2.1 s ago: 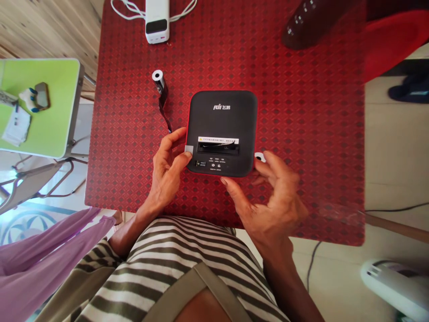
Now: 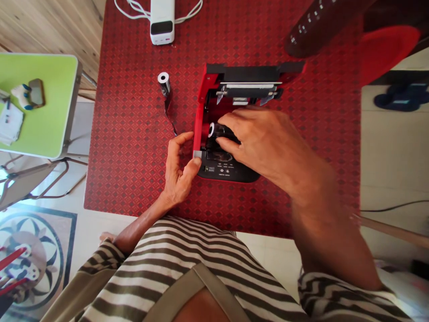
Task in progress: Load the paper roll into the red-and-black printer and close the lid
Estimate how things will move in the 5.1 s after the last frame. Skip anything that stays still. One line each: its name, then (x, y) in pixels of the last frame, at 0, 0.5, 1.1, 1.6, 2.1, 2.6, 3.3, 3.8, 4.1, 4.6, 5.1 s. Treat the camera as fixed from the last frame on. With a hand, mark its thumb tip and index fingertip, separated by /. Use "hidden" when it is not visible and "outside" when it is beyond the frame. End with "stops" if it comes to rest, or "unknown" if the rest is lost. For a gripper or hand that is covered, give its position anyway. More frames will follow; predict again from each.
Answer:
black paper roll with wide white core: (221, 131) (380, 85) (272, 124) stops
black paper roll with white core: (266, 165) (266, 165) (266, 165) (268, 165) (380, 194) (219, 135) (216, 134) (217, 140) (222, 142) hidden hidden
left hand: (199, 157)/(193, 136) (197, 157)/(193, 135) (197, 156)/(193, 135) (197, 156)/(191, 134) (198, 158)/(194, 136) (200, 160)/(196, 136) (202, 159)/(196, 136) (200, 160)/(194, 137) (195, 130)/(193, 88) (204, 147)/(218, 135) (203, 156)/(209, 148)
right hand: (219, 137)/(218, 135) (355, 88)/(345, 90) (251, 138)/(262, 120) (242, 172)/(252, 157) (303, 198)/(292, 156) (231, 138)/(216, 137) (225, 133)/(210, 132) (225, 148)/(214, 160) (227, 150)/(215, 162) (231, 166)/(210, 168) (239, 167)/(236, 140)

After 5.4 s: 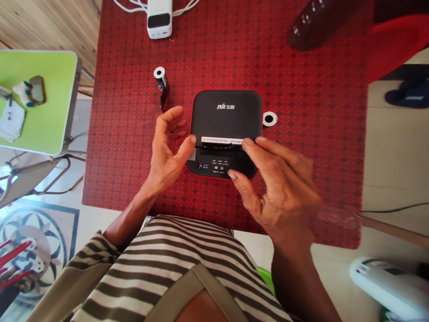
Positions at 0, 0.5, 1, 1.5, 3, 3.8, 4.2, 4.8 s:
red-and-black printer: (225, 133) (224, 134) (224, 134) (224, 134) (226, 124) stops
black paper roll with wide white core: (269, 120) (269, 120) (269, 120) (269, 120) (269, 120) (269, 120) (269, 120) (297, 116)
black paper roll with white core: hidden hidden hidden hidden (216, 129) (256, 161) stops
left hand: (197, 140)/(183, 112) (196, 142)/(189, 117) (195, 150)/(191, 125) (195, 149)/(188, 124) (194, 151)/(190, 127) stops
right hand: (233, 168)/(232, 141) (235, 175)/(245, 141) (232, 184)/(240, 161) (222, 181)/(235, 161) (205, 130)/(217, 135) (240, 165)/(243, 155) (266, 166)/(271, 149) (262, 126)/(279, 116)

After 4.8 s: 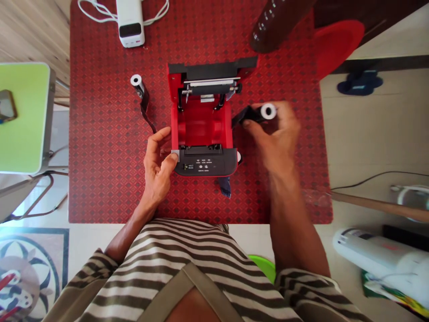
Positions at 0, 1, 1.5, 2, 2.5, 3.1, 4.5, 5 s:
red-and-black printer: (204, 125) (204, 126) (203, 124) (204, 124) (202, 125) (206, 133) stops
black paper roll with wide white core: (264, 113) (201, 129) (201, 130) (196, 139) (196, 137) hidden hidden hidden
left hand: (176, 154)/(170, 131) (180, 154)/(174, 132) (179, 154)/(175, 133) (179, 154)/(174, 132) (168, 141)/(160, 96) (176, 159)/(188, 132) (180, 157)/(171, 130) (178, 154)/(172, 131)
right hand: (239, 123)/(251, 113) (207, 139)/(196, 127) (195, 131)/(195, 136) (207, 142)/(189, 139) (207, 145)/(195, 155) (214, 162)/(194, 163) (250, 163)/(252, 144) (238, 171)/(234, 157)

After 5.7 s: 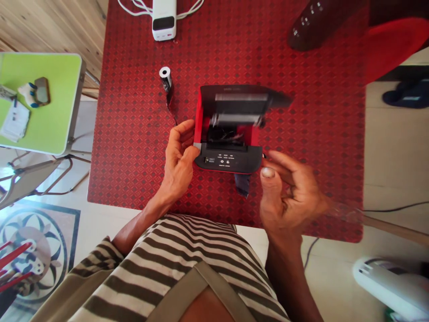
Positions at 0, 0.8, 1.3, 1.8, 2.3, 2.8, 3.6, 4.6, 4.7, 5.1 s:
red-and-black printer: (229, 130) (232, 120) stops
black paper roll with wide white core: (224, 134) (221, 133) (222, 128) (234, 120) (301, 108) (269, 121) (269, 115) stops
black paper roll with white core: hidden hidden hidden hidden (263, 157) (263, 157) (261, 157) (226, 127) (223, 126) (222, 126)
right hand: (260, 168)/(259, 153) (220, 128)/(217, 132) (213, 132)/(213, 131) (233, 128)/(227, 123) (282, 107)/(298, 109) (246, 131)/(262, 121) (254, 166)/(257, 152) (226, 133)/(219, 129) (219, 131)/(215, 131) (217, 130)/(211, 128)

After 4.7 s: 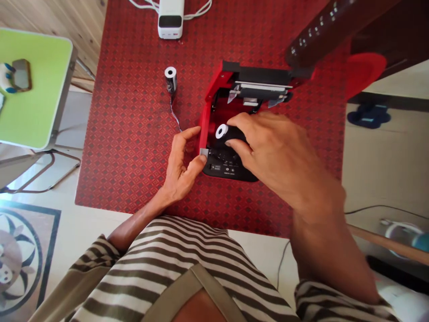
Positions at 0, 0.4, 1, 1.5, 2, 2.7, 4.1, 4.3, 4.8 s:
red-and-black printer: (236, 126) (236, 127) (235, 126) (235, 127) (235, 128) (238, 128) (235, 136) stops
left hand: (204, 157)/(201, 131) (205, 157)/(201, 130) (203, 157)/(199, 130) (201, 157)/(197, 129) (201, 156)/(197, 129) (206, 156)/(198, 88) (213, 143)/(200, 111) (214, 142)/(203, 112) (204, 154)/(199, 124)
right hand: (222, 137)/(217, 137) (217, 135)/(212, 133) (225, 157)/(214, 159) (234, 142)/(221, 152) (227, 142)/(216, 157) (239, 144)/(225, 154) (238, 168)/(246, 135) (234, 169)/(240, 141) (255, 183)/(265, 156)

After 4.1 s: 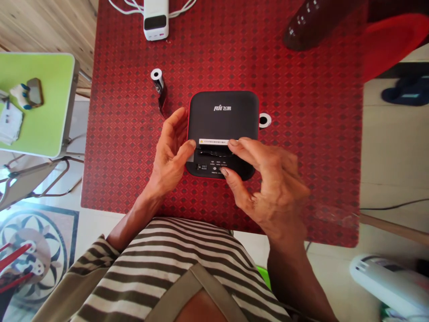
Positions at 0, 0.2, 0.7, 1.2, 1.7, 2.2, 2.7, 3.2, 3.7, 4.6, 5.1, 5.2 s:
red-and-black printer: (223, 134) (223, 133) (222, 135) (222, 134) (222, 126) (225, 127) (225, 127) (222, 127) stops
black paper roll with wide white core: (264, 121) (264, 121) (264, 121) (264, 121) (264, 121) (264, 121) (264, 121) (264, 121) (264, 121) (263, 118) (284, 164) (238, 152)
black paper roll with white core: hidden hidden hidden hidden (215, 136) (215, 134) (214, 128) (299, 145) (259, 163) (250, 163) hidden hidden
left hand: (198, 143)/(186, 111) (198, 143)/(190, 112) (192, 154)/(186, 124) (196, 152)/(186, 125) (193, 151)/(188, 126) stops
right hand: (228, 167)/(226, 133) (224, 168)/(223, 139) (248, 181)/(256, 153) (243, 181)/(246, 151) (258, 172)/(258, 145) (212, 130)/(208, 136) (219, 127)/(209, 129) (273, 155)/(283, 138) (256, 169)/(249, 161) (240, 124)/(247, 119) (258, 172)/(264, 144) (244, 158)/(233, 145)

